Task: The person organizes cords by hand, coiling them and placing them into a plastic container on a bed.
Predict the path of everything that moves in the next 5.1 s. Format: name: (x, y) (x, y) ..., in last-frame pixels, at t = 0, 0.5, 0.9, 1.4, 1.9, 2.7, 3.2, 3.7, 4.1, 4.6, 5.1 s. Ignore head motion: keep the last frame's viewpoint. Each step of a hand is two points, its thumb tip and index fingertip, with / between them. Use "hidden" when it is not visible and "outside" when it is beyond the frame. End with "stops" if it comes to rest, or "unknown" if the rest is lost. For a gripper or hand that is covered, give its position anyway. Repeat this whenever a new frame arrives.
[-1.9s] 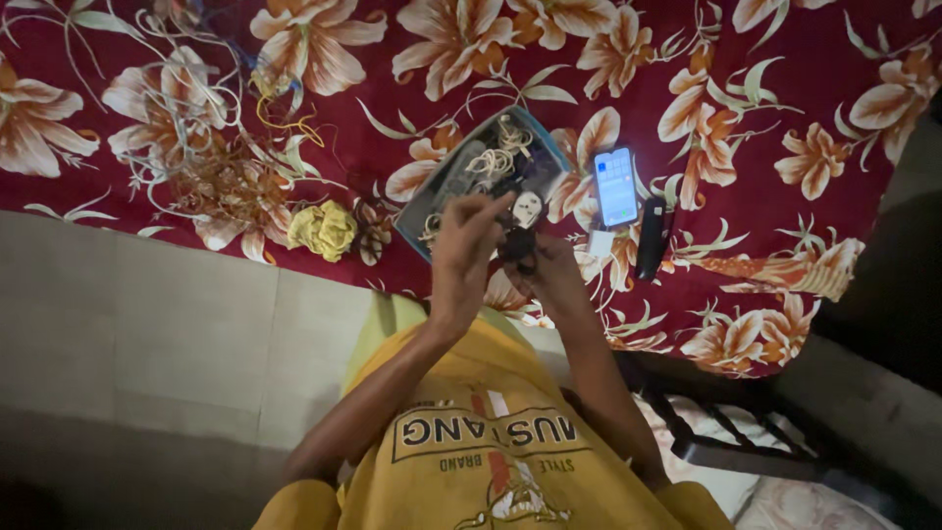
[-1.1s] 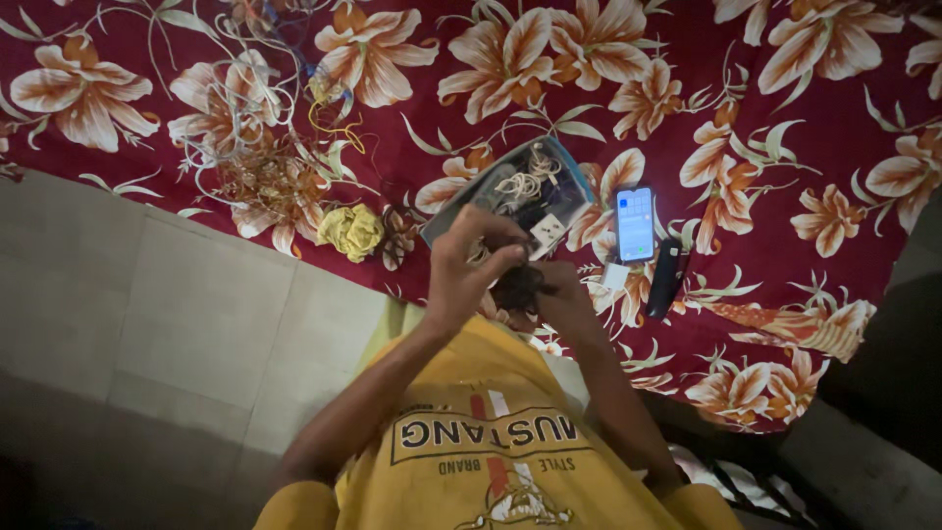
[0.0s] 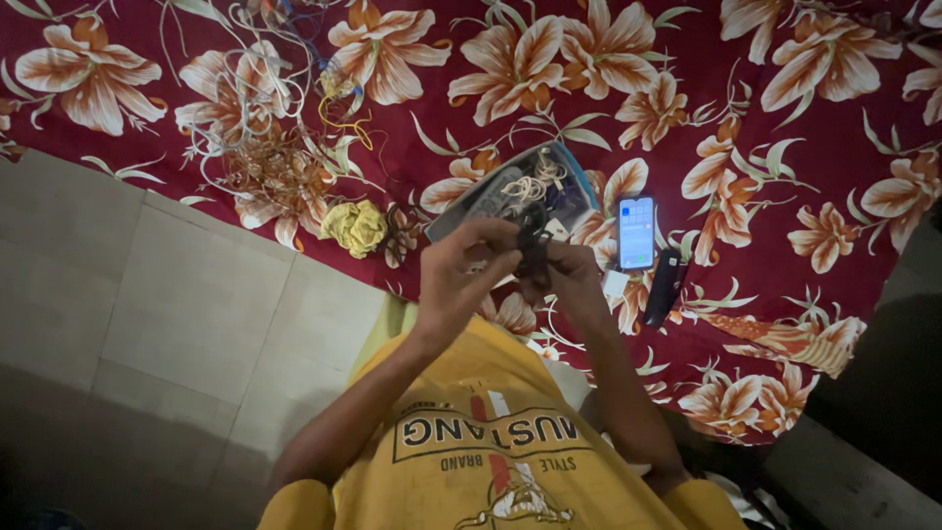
black cord: (531, 253) (527, 252) (537, 224) (546, 185) (508, 184) stops
red cord: hidden hidden hidden hidden hidden (286, 56) (271, 54) outside (332, 68) (274, 9) outside
blue cord: (316, 62) (316, 62) (316, 62) (316, 62) (316, 62) (283, 58) (236, 39) outside (235, 144) (80, 179) (116, 237)
left hand: (518, 255)/(513, 226) (515, 253)/(513, 222) (516, 213)/(513, 195) (544, 181)/(537, 170) (384, 139)/(377, 128) (278, 62)/(280, 60) (179, 71)/(136, 37) outside (309, 95)/(320, 84) outside/(2, 3) unknown
right hand: (538, 259)/(523, 265) (531, 267)/(520, 271) (541, 252)/(524, 248) (571, 238)/(578, 223) (503, 194)/(501, 177) (367, 103)/(366, 77) (344, 88)/(342, 59) (395, 24)/(385, 15) (377, 70)/(366, 51) (378, 86)/(365, 51) (429, 23)/(420, 14)

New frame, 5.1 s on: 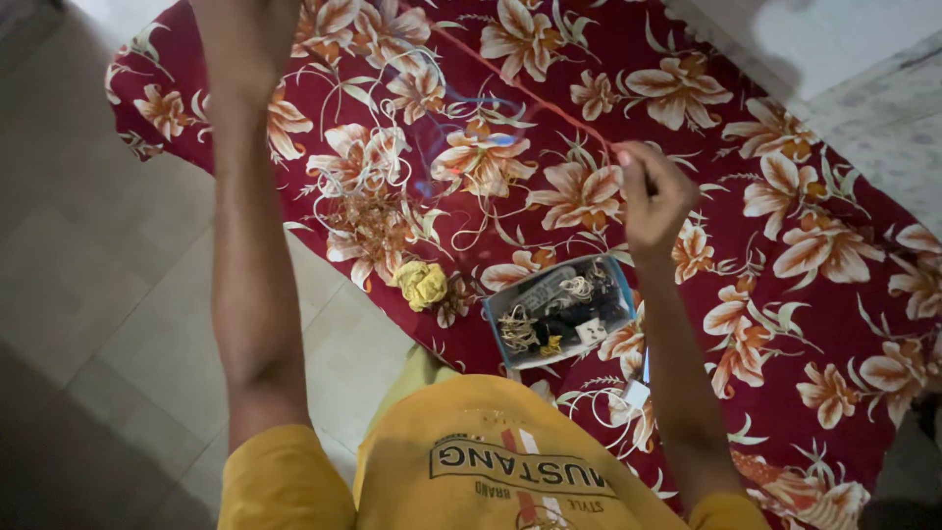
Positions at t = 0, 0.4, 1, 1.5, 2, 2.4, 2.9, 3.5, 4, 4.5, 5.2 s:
red cord: (523, 88) (567, 165) (614, 113) (556, 110) (531, 85) (596, 163) (535, 214) (603, 236) (599, 230) (625, 229) (543, 303)
blue cord: (520, 193) (498, 230) (498, 230) (498, 230) (646, 231) (648, 238) stops
right hand: (624, 158)/(617, 151) (579, 160)/(574, 165) (704, 125)/(706, 139) (755, 178)/(759, 170) (809, 203)/(806, 203) (650, 189)/(651, 166) (582, 234)/(564, 244) (641, 210)/(619, 204) (609, 239)/(607, 206) (620, 221)/(602, 223) (550, 313)/(548, 304)

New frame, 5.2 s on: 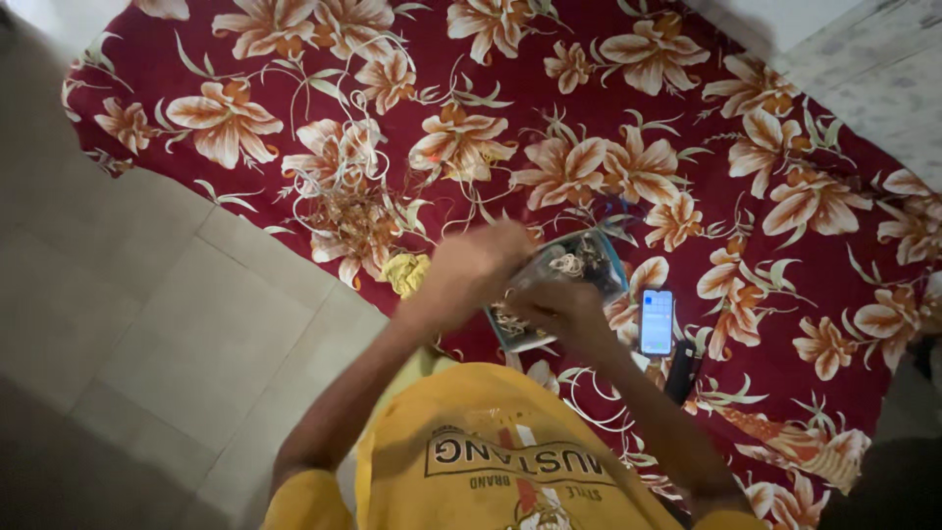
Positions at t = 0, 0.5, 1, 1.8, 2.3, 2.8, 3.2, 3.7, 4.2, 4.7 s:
red cord: (527, 283) (590, 250) (552, 279) (551, 295) (547, 316) (625, 295) (626, 260) (548, 341) (613, 319) (592, 277)
left hand: (514, 258)/(520, 250) (531, 290)/(530, 282) (540, 280)/(554, 268) (549, 273)/(548, 264) (519, 323)/(537, 320) (546, 302)/(545, 291) (553, 313)/(556, 307) (549, 314)/(542, 308) (552, 306)/(557, 296) (542, 324)/(556, 323)
right hand: (535, 292)/(532, 283) (601, 253)/(594, 257) (570, 291)/(565, 289) (550, 289)/(545, 285) (527, 306)/(530, 305) (638, 289)/(631, 319) (570, 301)/(560, 299) (556, 358)/(545, 344) (614, 308)/(609, 339) (598, 287)/(598, 275)

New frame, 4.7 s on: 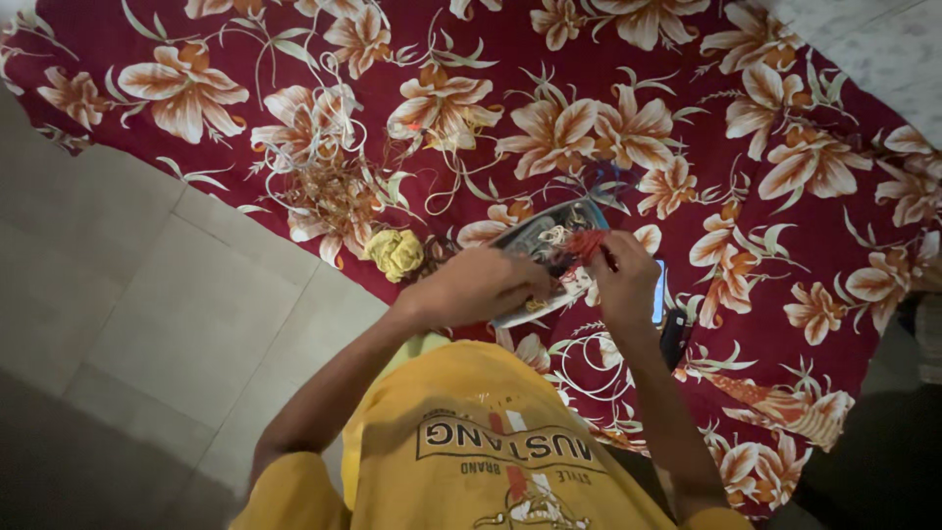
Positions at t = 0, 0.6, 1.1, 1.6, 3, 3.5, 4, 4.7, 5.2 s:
red cord: (586, 244) (555, 263) (555, 307) (552, 279) (533, 231) (524, 232) (514, 233) stops
thin yellow cord: (467, 122) (467, 122) (467, 122) (467, 122) (467, 122) (431, 105) (451, 19) (494, 94) (506, 125)
white cord with orange tip: (447, 184) (447, 184) (447, 184) (447, 184) (447, 184) (447, 184) (444, 97) (472, 121) (374, 163)
left hand: (534, 296)/(549, 295) (524, 290)/(531, 278) (560, 287)/(564, 279) (546, 300)/(551, 260) (492, 245)/(494, 222) (421, 230)/(417, 223) (415, 165)/(407, 155) (461, 118)/(464, 113) (474, 144)/(448, 93)
right hand: (593, 254)/(593, 241) (562, 272)/(562, 253) (565, 305)/(560, 287) (553, 291)/(553, 274) (536, 239)/(529, 235) (438, 116)/(438, 106) (492, 74)/(493, 62) (552, 122)/(561, 96) (534, 163)/(539, 142)

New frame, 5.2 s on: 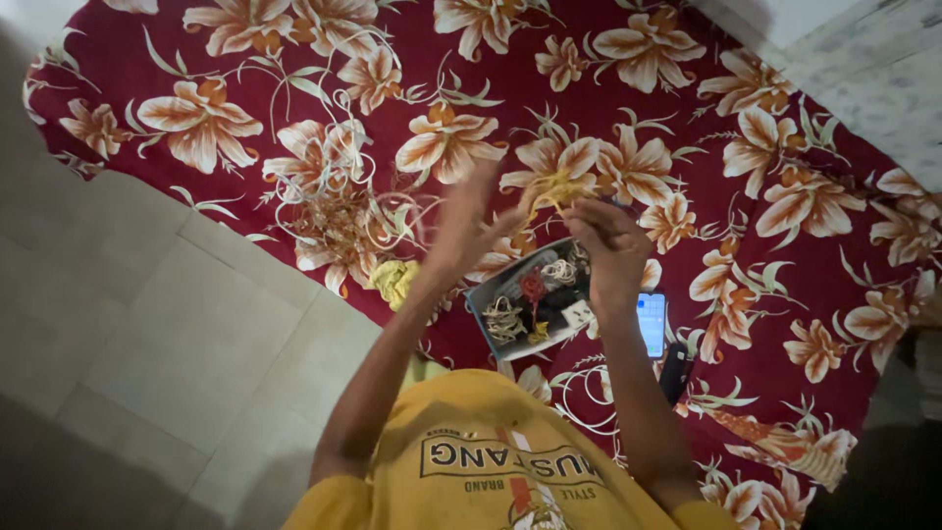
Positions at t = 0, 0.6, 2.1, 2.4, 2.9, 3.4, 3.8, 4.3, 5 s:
thin yellow cord: (556, 191) (573, 232) (538, 279) (568, 253) (545, 282) (564, 263) (580, 246) (563, 261) (526, 332)
white cord with orange tip: (412, 218) (431, 227) stops
left hand: (512, 202)/(488, 151) (557, 233)/(538, 227) (528, 264)/(527, 251) (536, 280)/(543, 263) (510, 308)/(514, 297) (529, 314)/(539, 299) (539, 303)/(541, 290) (538, 316)/(553, 291) (519, 267)/(523, 265)
right hand: (573, 224)/(578, 203) (546, 251)/(549, 228) (546, 303)/(534, 280) (558, 280)/(553, 278) (541, 286)/(546, 279) (572, 273)/(567, 267) (593, 247)/(591, 252) (570, 248)/(576, 248) (547, 343)/(551, 334)

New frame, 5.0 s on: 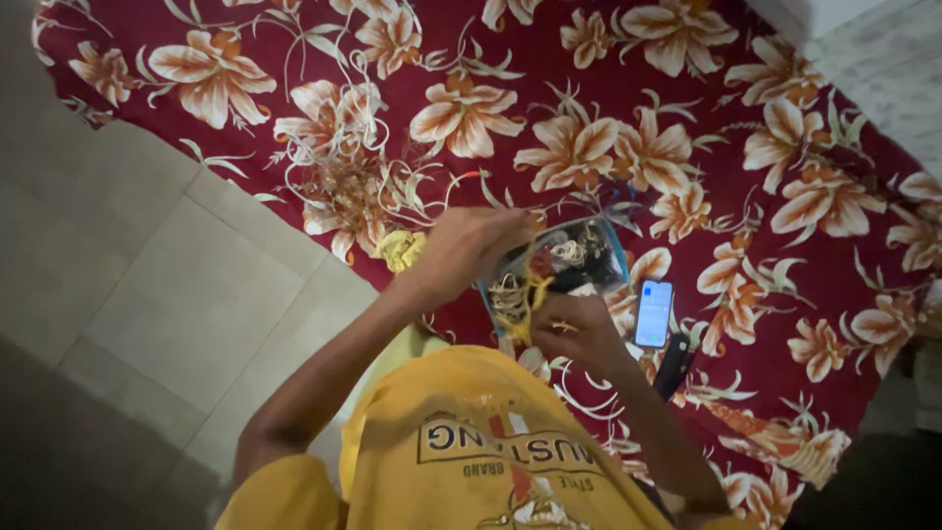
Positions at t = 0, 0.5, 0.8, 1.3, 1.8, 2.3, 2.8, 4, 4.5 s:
thin yellow cord: (524, 309) (542, 317) (592, 249) (598, 259) (567, 286) (581, 300) (569, 240) (574, 234) (574, 234)
white cord with orange tip: (434, 200) (434, 200) (434, 200) (434, 200) (434, 200) (434, 200) (434, 200) (463, 215) (505, 240)
left hand: (525, 240)/(528, 238) (535, 283)/(542, 266) (534, 299)/(549, 281) (571, 288)/(584, 271) (560, 306)/(547, 303) (571, 296)/(567, 295) (558, 246)/(562, 241) (520, 256)/(522, 236) (494, 237)/(492, 226)
right hand: (545, 320)/(550, 312) (540, 323)/(545, 297) (597, 260)/(598, 250) (588, 278)/(584, 275) (564, 303)/(568, 291) (577, 327)/(585, 307) (620, 350)/(619, 337) (518, 248)/(513, 230) (511, 232)/(484, 208)

